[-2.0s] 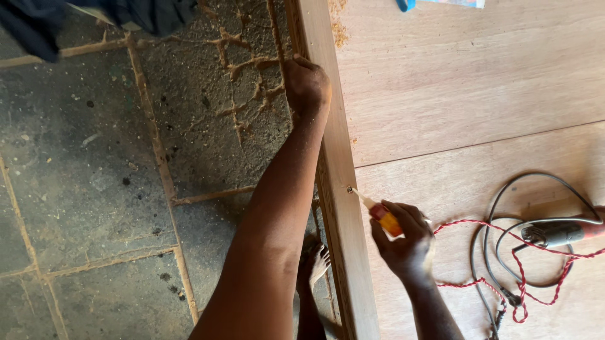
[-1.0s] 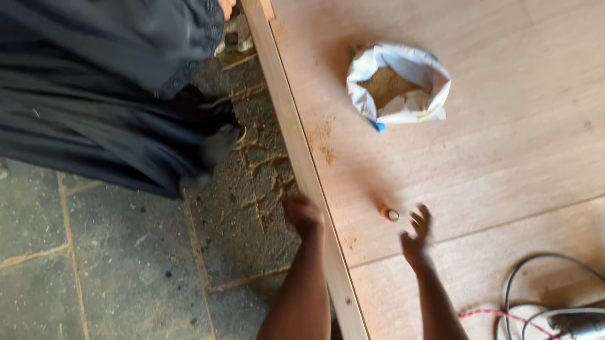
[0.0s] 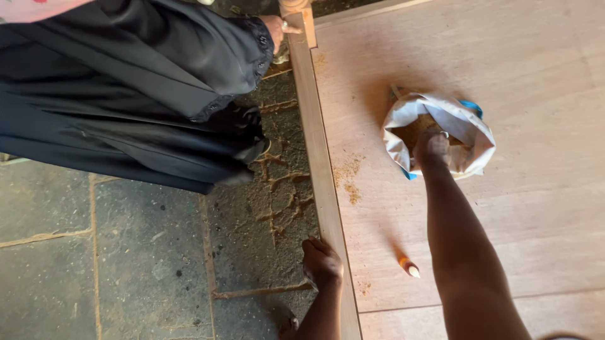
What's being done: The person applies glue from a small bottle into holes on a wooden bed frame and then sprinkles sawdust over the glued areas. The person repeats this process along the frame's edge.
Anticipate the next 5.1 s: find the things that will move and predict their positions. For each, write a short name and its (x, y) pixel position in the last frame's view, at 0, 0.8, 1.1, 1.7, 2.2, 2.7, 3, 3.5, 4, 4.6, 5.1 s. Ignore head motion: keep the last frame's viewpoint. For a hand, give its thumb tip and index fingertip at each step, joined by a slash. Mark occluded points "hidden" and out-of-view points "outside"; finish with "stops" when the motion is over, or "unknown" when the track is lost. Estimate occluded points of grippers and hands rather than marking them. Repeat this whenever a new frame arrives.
left hand: (314, 237)/(319, 247) (314, 245)/(320, 256) (315, 245)/(319, 254) (322, 249)/(310, 254) (319, 249)/(321, 258) (318, 251)/(319, 261) stops
right hand: (423, 137)/(428, 134) outside outside outside outside outside outside outside outside outside outside

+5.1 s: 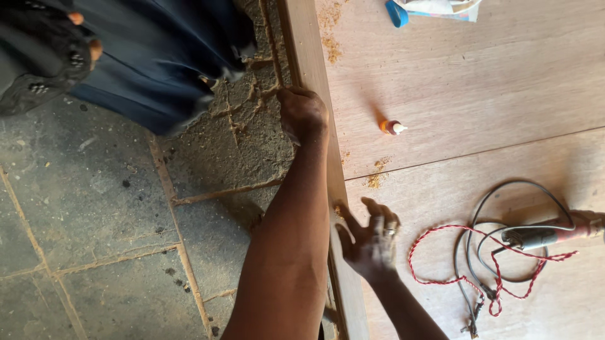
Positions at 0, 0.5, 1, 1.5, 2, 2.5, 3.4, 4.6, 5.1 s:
left hand: (291, 82)/(293, 96) (293, 64)/(292, 79) (291, 40)/(297, 65) (287, 48)/(292, 63) (276, 49)/(282, 66) (277, 54)/(278, 70) (278, 56)/(280, 72) (278, 64)/(277, 77) (278, 63)/(279, 76)
right hand: (338, 223)/(341, 201) (341, 201)/(345, 186) outside/(304, 21) outside/(305, 16) (338, 199)/(344, 180) (349, 217)/(355, 196) (329, 223)/(337, 200) (332, 219)/(339, 195) (328, 216)/(335, 193)

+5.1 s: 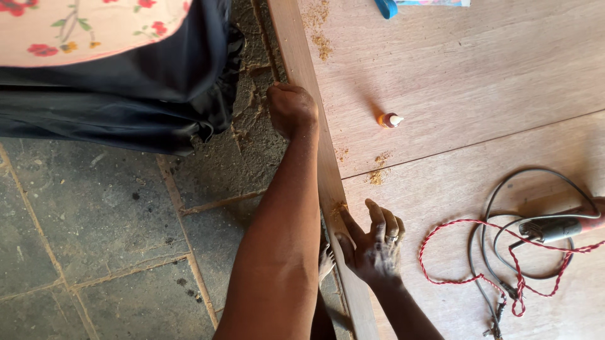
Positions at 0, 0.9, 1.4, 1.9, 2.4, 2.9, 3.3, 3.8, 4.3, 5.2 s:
small orange glue bottle with white nozzle: (389, 120) (389, 120) (389, 120) (389, 120) (393, 118) (377, 226) (363, 235) (357, 231) (358, 229) (362, 229)
left hand: (282, 81)/(285, 93) (281, 83)/(282, 95) (282, 82)/(286, 98) (280, 79)/(287, 95) (277, 79)/(276, 95) (276, 68)/(279, 85) (273, 65)/(275, 82) (280, 67)/(278, 84) (282, 68)/(282, 82) (285, 67)/(285, 82)
right hand: (338, 230)/(344, 207) (335, 232)/(341, 206) (348, 235)/(351, 203) (357, 205)/(370, 184) (380, 124)/(394, 109) (369, 227)/(384, 210) (359, 237)/(370, 220) (354, 232)/(362, 216) stops

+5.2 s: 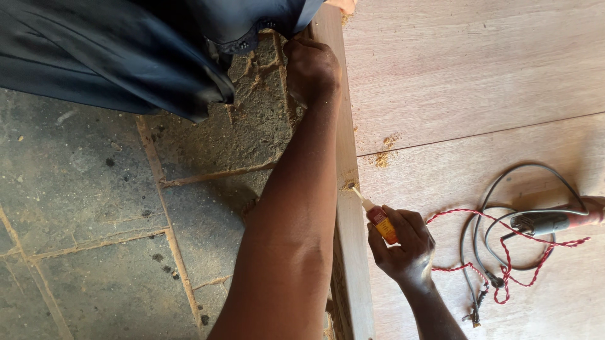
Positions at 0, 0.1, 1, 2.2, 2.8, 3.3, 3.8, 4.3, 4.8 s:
small orange glue bottle with white nozzle: (381, 222) (381, 222) (421, 152) (425, 76) stops
left hand: (303, 35)/(300, 54) (303, 34)/(300, 54) (300, 6)/(295, 28) (291, 21)/(284, 46) (292, 23)/(287, 48) (293, 26)/(288, 49) stops
right hand: (374, 224)/(385, 208) (374, 223)/(385, 208) (414, 158)/(428, 143) (397, 181)/(410, 168) (377, 178)/(371, 162) (369, 192)/(370, 186) (349, 185)/(350, 179) (351, 181)/(351, 175) (388, 158)/(403, 137)

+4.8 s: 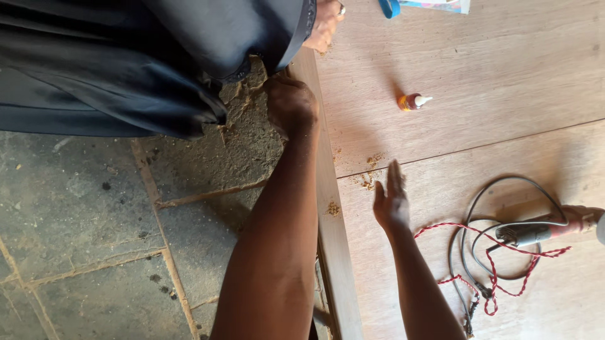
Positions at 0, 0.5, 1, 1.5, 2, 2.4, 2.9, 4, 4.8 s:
small orange glue bottle with white nozzle: (411, 102) (411, 102) (411, 102) (411, 102) (411, 102) (411, 102) (411, 102) (411, 102) (418, 74)
left hand: (284, 69)/(282, 88) (279, 73)/(278, 90) (276, 69)/(276, 86) (276, 67)/(276, 86) (275, 67)/(275, 84) (275, 68)/(274, 84) (275, 64)/(274, 80) (272, 61)/(272, 77) (268, 49)/(265, 66)
right hand: (378, 180)/(391, 160) (373, 192)/(373, 190) (348, 217)/(349, 212) (341, 209)/(342, 202) (329, 230)/(335, 197) (326, 236)/(327, 208) (325, 229)/(330, 193) (331, 233)/(332, 196) (410, 71)/(424, 64)

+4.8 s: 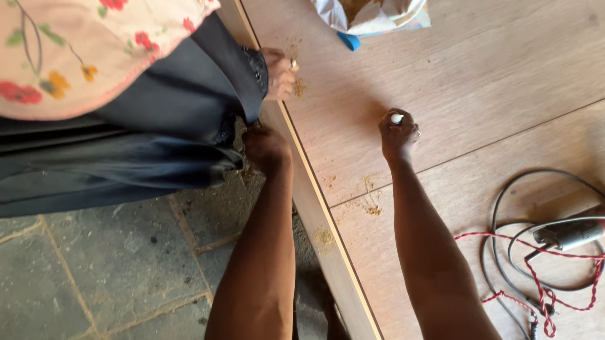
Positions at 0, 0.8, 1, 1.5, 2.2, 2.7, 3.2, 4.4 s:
small orange glue bottle with white nozzle: (395, 121) outside outside outside outside outside outside outside
white bag of sawdust with blue handles: (372, 13) (372, 13) (372, 13) (319, 100) (389, 246) (433, 268) stops
left hand: (255, 126)/(257, 139) (368, 183)/(358, 180) (389, 178)/(377, 174) (360, 136)/(352, 122) (399, 289)/(392, 281) (356, 255)/(352, 253) (345, 241)/(327, 231) (347, 238)/(337, 234)
right hand: (383, 120)/(395, 112) outside outside outside outside outside outside outside

